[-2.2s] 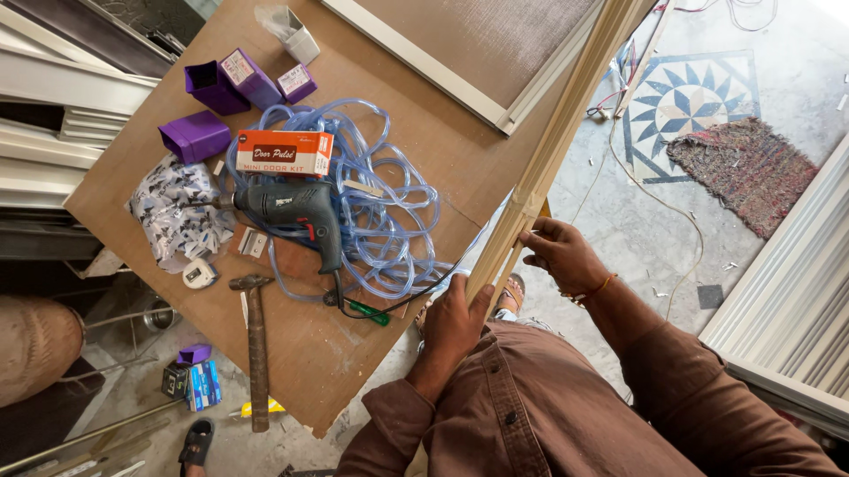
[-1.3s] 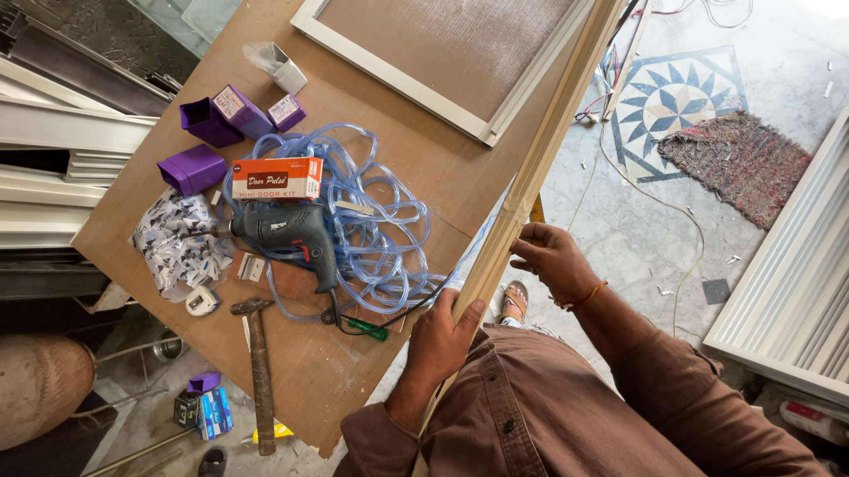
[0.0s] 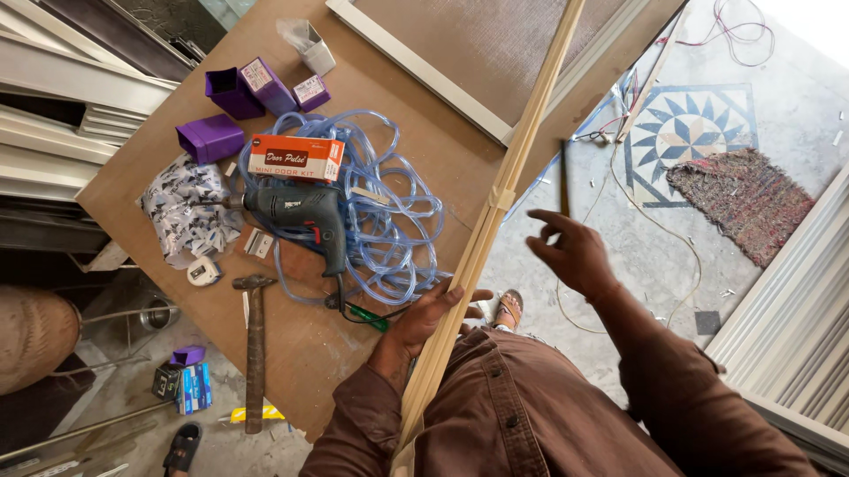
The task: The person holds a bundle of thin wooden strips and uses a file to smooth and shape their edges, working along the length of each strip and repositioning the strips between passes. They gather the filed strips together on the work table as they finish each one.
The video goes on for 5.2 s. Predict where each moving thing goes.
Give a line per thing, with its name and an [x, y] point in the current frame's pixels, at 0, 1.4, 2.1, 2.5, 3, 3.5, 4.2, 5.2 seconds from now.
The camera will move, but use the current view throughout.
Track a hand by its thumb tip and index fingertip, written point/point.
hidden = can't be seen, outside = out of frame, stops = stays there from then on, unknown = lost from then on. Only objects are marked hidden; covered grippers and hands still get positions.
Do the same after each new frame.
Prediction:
bundle of thin wooden strips: [494, 215] [480, 220] [491, 204] [507, 196] [512, 194] [514, 184] [519, 181] [509, 172]
flat orange and black file blade: [565, 186] [577, 212] [522, 196] [528, 195] [482, 158] [511, 131] hidden [470, 182]
left hand: [459, 287]/[480, 280] [449, 301]/[462, 303] [466, 315]/[452, 304] [477, 320]/[455, 304] [475, 323]/[461, 303] [469, 332]/[456, 290] [462, 337]/[452, 298] [409, 403]/[410, 358]
right hand: [533, 244]/[534, 218] [565, 255]/[558, 240] [501, 216]/[503, 227] [494, 217]/[503, 227] [472, 206]/[482, 207] [502, 171]/[511, 174] [691, 95]/[710, 73] [486, 220]/[472, 202]

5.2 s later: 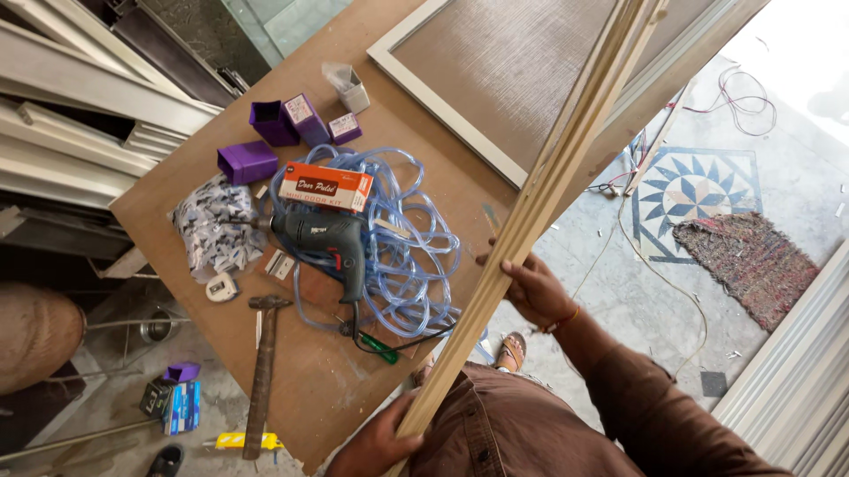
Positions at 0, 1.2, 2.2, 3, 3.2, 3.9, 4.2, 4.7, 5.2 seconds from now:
bundle of thin wooden strips: [531, 219] [542, 220] [563, 217] [577, 200] [577, 203] [582, 206] [571, 208] [557, 220] [552, 234]
flat orange and black file blade: [494, 225] [514, 187] [732, 142] [659, 150] [663, 157] [638, 192] [708, 174] [667, 191] [676, 193]
left hand: [416, 441]/[419, 394] [498, 324]/[498, 311] [519, 307]/[518, 298] [577, 263]/[553, 245] [581, 247]/[559, 231] [576, 253]/[563, 238] [568, 255]/[561, 244] [559, 264]/[554, 248] [554, 275]/[554, 264]
right hand: [507, 263]/[493, 244] [520, 266]/[511, 246] [637, 188]/[641, 193] [629, 184]/[620, 202] [632, 188]/[614, 206] [643, 214]/[630, 213] [694, 204]/[680, 209] [646, 254]/[629, 243] [631, 262]/[628, 252]

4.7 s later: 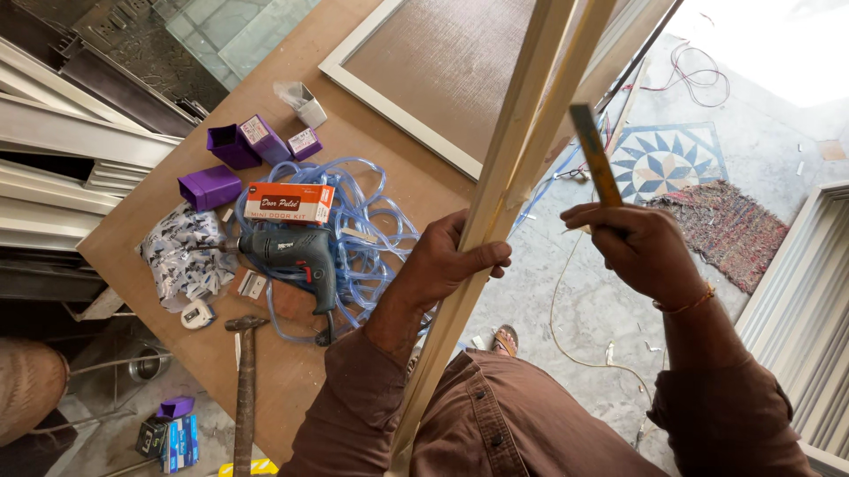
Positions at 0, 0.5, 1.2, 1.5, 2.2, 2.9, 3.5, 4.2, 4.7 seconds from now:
bundle of thin wooden strips: [499, 205] [497, 219] [492, 227] [494, 225] [500, 222] [470, 225] [455, 239] [506, 245] [540, 201]
flat orange and black file blade: [600, 166] [608, 167] [590, 169] [609, 156] [572, 176] [601, 204] [593, 239] [440, 252] [530, 122]
left hand: [504, 247]/[502, 233] [502, 258]/[505, 249] [498, 257]/[501, 250] [501, 259]/[502, 250] [509, 260]/[494, 249] [478, 245]/[478, 240] [469, 235]/[467, 239] [400, 298]/[392, 258] [429, 427]/[411, 401]
right hand: [589, 228]/[573, 220] [577, 238]/[574, 229] [581, 225]/[562, 235] [548, 234]/[556, 224] [533, 218]/[530, 222] [559, 271]/[574, 264] [565, 291]/[572, 279] [457, 300]/[451, 309] [555, 137]/[541, 154]

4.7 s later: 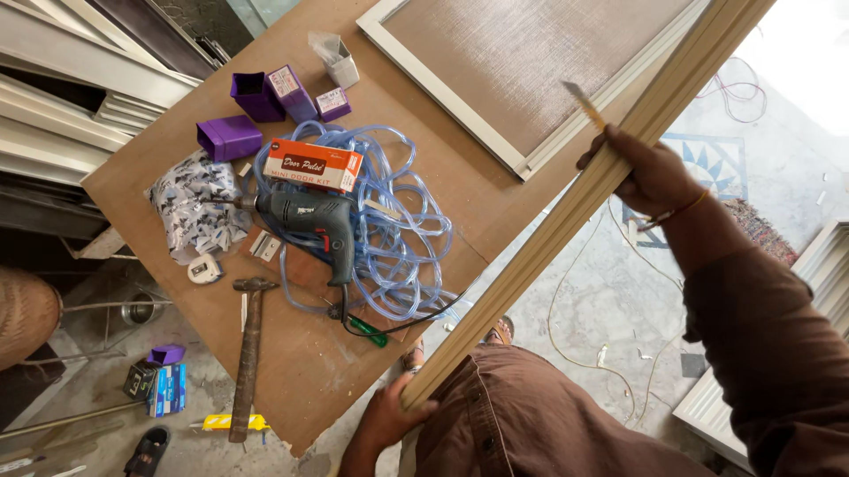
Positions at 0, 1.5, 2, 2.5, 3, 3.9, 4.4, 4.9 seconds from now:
bundle of thin wooden strips: [584, 196] [517, 287] [486, 329] [432, 365] [412, 384] [422, 387] [424, 390] [427, 382]
flat orange and black file blade: [590, 111] hidden [607, 249] [510, 356] [494, 304] [511, 296] [507, 297] [512, 357]
left hand: [433, 409]/[416, 380] [398, 437]/[415, 448] [425, 439]/[431, 417] [396, 421]/[413, 402] [366, 458]/[389, 403] [375, 464]/[398, 413] [379, 476]/[402, 415] [371, 476]/[400, 411]
right hand: [614, 130]/[595, 147] [616, 88]/[588, 104] [603, 249]/[610, 236] [497, 374]/[518, 352] [490, 309]/[513, 287] [505, 294]/[535, 277] [498, 298]/[521, 278] [507, 368]/[531, 344]

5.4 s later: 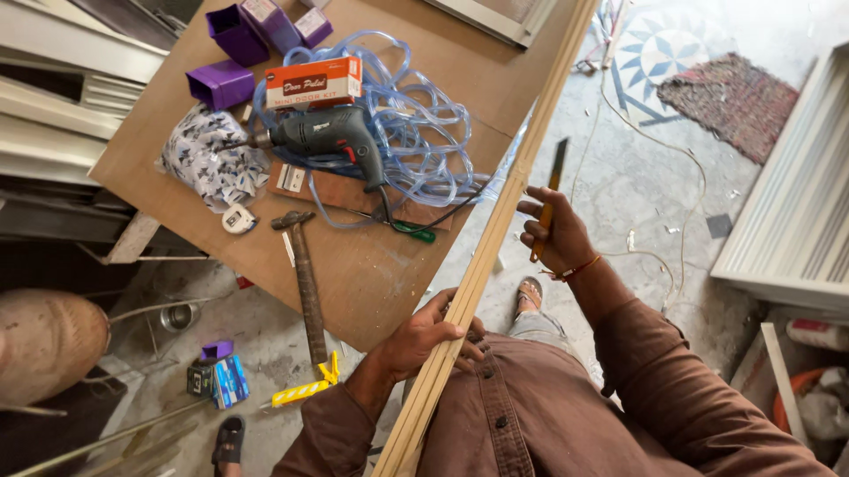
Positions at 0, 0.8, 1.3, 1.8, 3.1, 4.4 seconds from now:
bundle of thin wooden strips: [496, 225] [514, 247] [515, 225] [519, 225] [542, 219] [548, 198]
flat orange and black file blade: [549, 199] [577, 175] [605, 177] [596, 187] [573, 187] [660, 152]
left hand: [458, 327]/[471, 296] [509, 269]/[506, 275] [512, 264]/[510, 269] [517, 269]/[512, 270] [537, 276]/[531, 274] [545, 280]/[543, 279]
right hand: [548, 194]/[530, 194] [555, 188]/[550, 190] [584, 194]/[584, 205] [561, 209]/[574, 216] [546, 186]/[538, 189] [629, 158]/[613, 155]

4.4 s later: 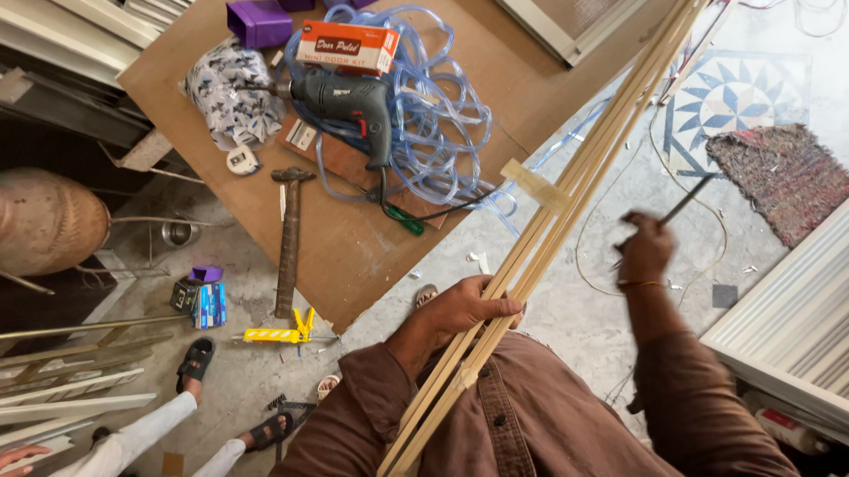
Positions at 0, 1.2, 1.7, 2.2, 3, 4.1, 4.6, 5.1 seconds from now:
bundle of thin wooden strips: [547, 225] [479, 256] [464, 268] [468, 261] stops
flat orange and black file blade: [677, 209] [577, 287] [482, 300] [481, 308] [485, 290] [513, 317] [488, 282] [492, 283]
left hand: [517, 304]/[519, 301] [492, 260]/[489, 249] [492, 260]/[486, 241] [493, 256]/[490, 239] [495, 257]/[491, 241] [503, 242]/[504, 237] stops
right hand: [644, 207]/[630, 199] [564, 291]/[567, 273] [448, 318]/[445, 324] [447, 319]/[452, 316] [447, 312]/[454, 308] [470, 328]/[472, 318] [452, 289]/[449, 295] [458, 295]/[455, 288]

